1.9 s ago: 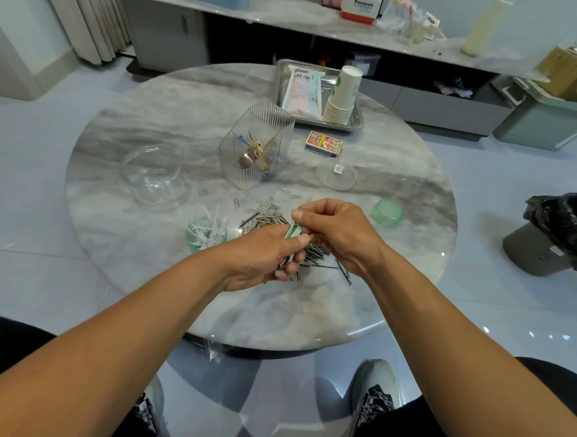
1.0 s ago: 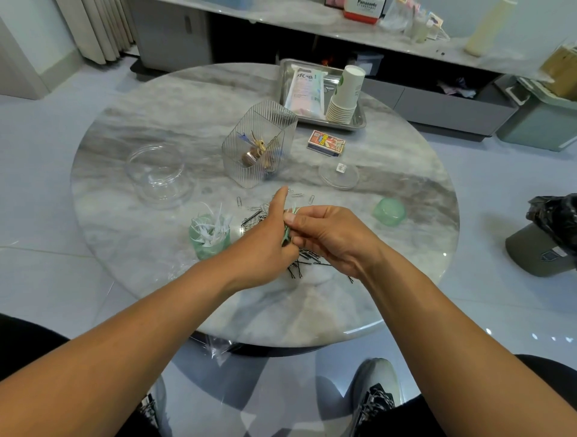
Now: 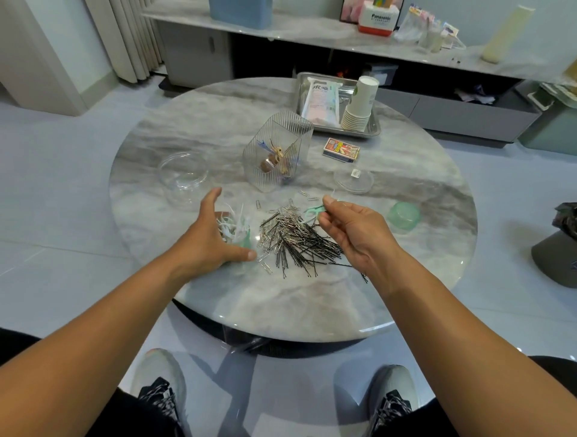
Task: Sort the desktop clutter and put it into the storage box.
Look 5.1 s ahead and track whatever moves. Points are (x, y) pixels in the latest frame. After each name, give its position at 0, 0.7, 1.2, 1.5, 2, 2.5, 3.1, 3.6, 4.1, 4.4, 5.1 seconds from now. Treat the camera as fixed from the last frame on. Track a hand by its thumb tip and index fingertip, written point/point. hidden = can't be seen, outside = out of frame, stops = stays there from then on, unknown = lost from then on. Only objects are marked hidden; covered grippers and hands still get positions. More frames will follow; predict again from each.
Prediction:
green floss pick container: (234, 234) (283, 233) (279, 232) (281, 233) (288, 235) (292, 226) (286, 222) (287, 242) (282, 242) (281, 237) (292, 233)
bunch of white and green floss picks: (316, 209) (299, 207) (287, 213) hidden hidden hidden hidden hidden hidden hidden hidden
left hand: (257, 257)/(222, 189) (308, 254)/(286, 216) (307, 250)/(287, 211) (306, 251)/(288, 208) (313, 253)/(293, 210) (317, 234)/(302, 203) (312, 233)/(295, 203) (316, 232)/(284, 189) (312, 255)/(283, 181) (314, 251)/(286, 186) (313, 255)/(283, 171)
right hand: (323, 200)/(323, 208) (302, 199)/(308, 209) (279, 217)/(285, 227) (278, 218)/(279, 214) (291, 208)/(282, 190) (319, 186)/(319, 156) (298, 197)/(295, 196) (323, 179)/(322, 184) (287, 224)/(290, 228) (291, 229)/(294, 231) (299, 206)/(301, 180)

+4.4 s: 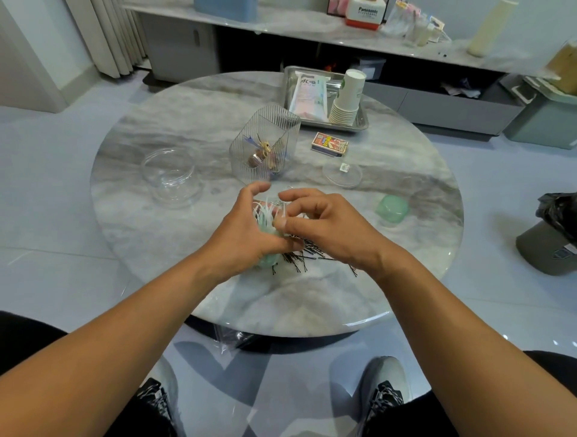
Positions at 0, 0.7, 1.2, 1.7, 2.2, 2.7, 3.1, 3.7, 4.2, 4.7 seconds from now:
green floss pick container: (267, 232) (279, 228) (284, 236) (278, 230) (275, 229) (270, 229) (280, 226) (277, 210) (288, 205) (293, 213)
green domed lid: (392, 208) (392, 208) (392, 208) (392, 208) (392, 208) (392, 208) (392, 208) (389, 205) (334, 187) (321, 173)
left hand: (302, 246)/(273, 181) (300, 250)/(269, 165) (303, 256)/(272, 169) (307, 252)/(267, 161) (301, 242)/(281, 205) (302, 229)/(273, 200) (300, 241)/(279, 174) (300, 219)/(283, 183) (313, 218)/(302, 178) (316, 236)/(306, 189)
right hand: (278, 224)/(280, 226) (285, 201)/(287, 174) (280, 216)/(277, 205) (281, 227)/(283, 223) (292, 209)/(293, 205) (294, 190)/(290, 201) (291, 200)/(284, 212) (373, 217)/(393, 195) (330, 169)/(318, 176) (309, 168)/(311, 159)

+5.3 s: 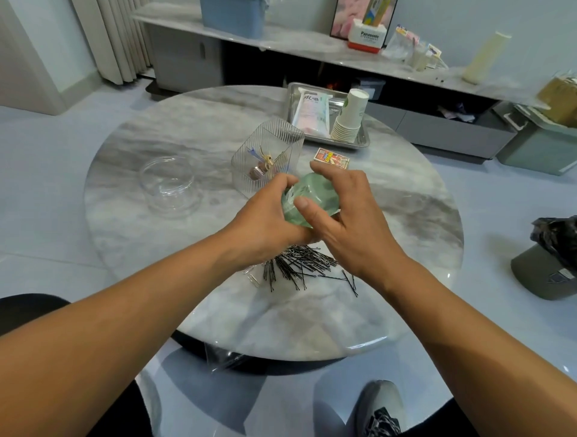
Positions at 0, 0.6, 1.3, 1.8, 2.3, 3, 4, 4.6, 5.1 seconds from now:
green domed lid: (316, 194) (312, 194) (313, 200) (304, 199) (309, 204) (324, 197) (303, 210) (320, 202) (322, 208)
left hand: (323, 235)/(311, 192) (319, 238)/(307, 195) (314, 243)/(305, 198) (312, 241)/(305, 192) (322, 246)/(303, 187) (324, 237)/(302, 189) (317, 241)/(304, 190) (277, 167)/(309, 204) (285, 178)/(298, 197)
right hand: (302, 200)/(313, 162) (309, 189)/(312, 170) (313, 184)/(307, 175) (290, 212)/(306, 164) (288, 220)/(299, 178) (333, 179)/(311, 182) (287, 219)/(292, 177) (306, 202)/(311, 180) (304, 190)/(308, 197)

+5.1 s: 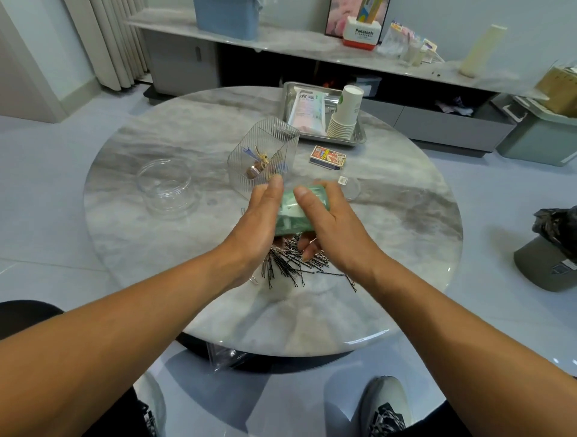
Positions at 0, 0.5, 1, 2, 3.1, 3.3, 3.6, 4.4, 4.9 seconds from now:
green floss pick container: (292, 213) (374, 231) (383, 231) stops
green domed lid: (316, 204) (384, 215) (392, 218) stops
clear round plastic tub: (169, 187) (169, 187) (169, 187) (169, 187) (169, 187) (169, 187) (169, 187) (228, 209) (223, 206)
pile of black hairpins and paper clips: (293, 259) (293, 259) (294, 242) (284, 245) (291, 277) (289, 274) (284, 267) stops
left hand: (277, 175)/(292, 193) (254, 211)/(240, 195) (269, 223)/(257, 203) (281, 210)/(278, 188) (263, 305)/(273, 268) (271, 283)/(266, 267) (268, 248)/(263, 238) (238, 222)/(236, 210) (247, 224)/(247, 195)
right hand: (297, 187)/(302, 193) (366, 219)/(385, 201) (331, 243)/(339, 228) (286, 208)/(282, 198) (304, 309)/(309, 272) (307, 292)/(317, 271) (313, 280)/(321, 268) (335, 257)/(314, 253) (334, 255)/(320, 243)

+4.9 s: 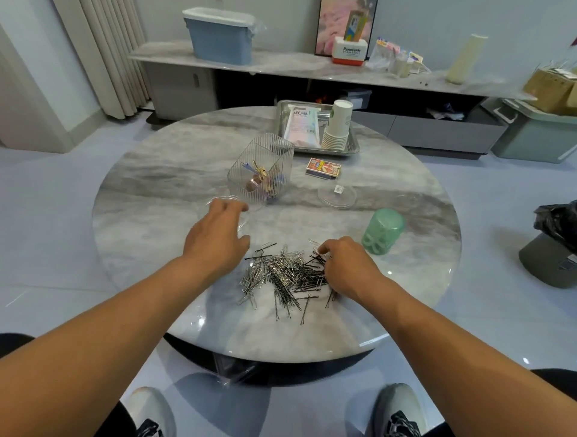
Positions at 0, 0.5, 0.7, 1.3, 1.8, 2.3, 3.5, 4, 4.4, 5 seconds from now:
pile of black hairpins and paper clips: (287, 274) (299, 277) (293, 274) (289, 272) (292, 282) stops
small bunch of black hairpins: hidden hidden hidden hidden hidden (299, 245) (269, 242) (272, 251) stops
left hand: (248, 235)/(247, 208) (293, 272)/(301, 262) (280, 254)/(277, 253) (273, 245)/(275, 245) (282, 242)/(290, 242) (292, 235)/(308, 239) (277, 232)/(286, 226) (276, 244)/(283, 231) (278, 244)/(290, 238) (257, 212)/(291, 237)
right hand: (334, 261)/(320, 250) (314, 289)/(309, 258) (317, 276)/(317, 263) (317, 282)/(317, 273) (322, 264)/(334, 270) (300, 255)/(304, 255) (316, 280)/(309, 267) (332, 276)/(335, 273) (319, 280)/(322, 266) (328, 273)/(328, 270)

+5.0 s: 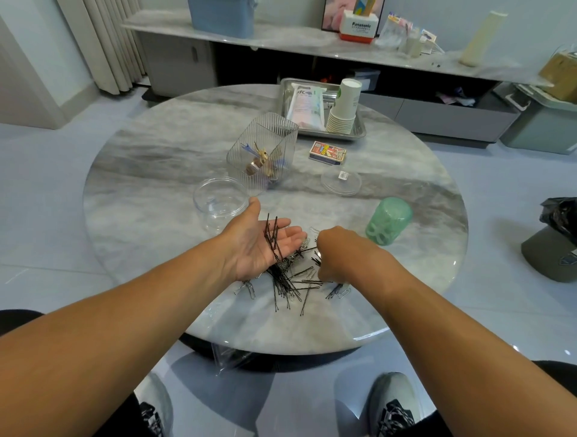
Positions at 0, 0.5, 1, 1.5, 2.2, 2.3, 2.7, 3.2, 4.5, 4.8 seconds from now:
small bunch of black hairpins: (272, 239) (273, 240) (282, 233) (289, 233) hidden hidden hidden hidden (306, 227) (297, 224)
left hand: (257, 198)/(293, 225) (259, 197)/(293, 226) (267, 191)/(305, 221) (285, 186)/(317, 222) (317, 222)/(302, 236) (316, 244)/(304, 238) (300, 246)/(290, 244) (293, 242)/(286, 245) (319, 200)/(320, 220) (310, 199)/(313, 215)
right hand: (330, 263)/(330, 260) (318, 247)/(327, 253) (288, 252)/(293, 194) (281, 261)/(281, 206) (338, 264)/(343, 253) (345, 256)/(344, 251) (344, 251)/(345, 245) (346, 255)/(348, 249) (320, 200)/(318, 191) (315, 209)/(301, 199)

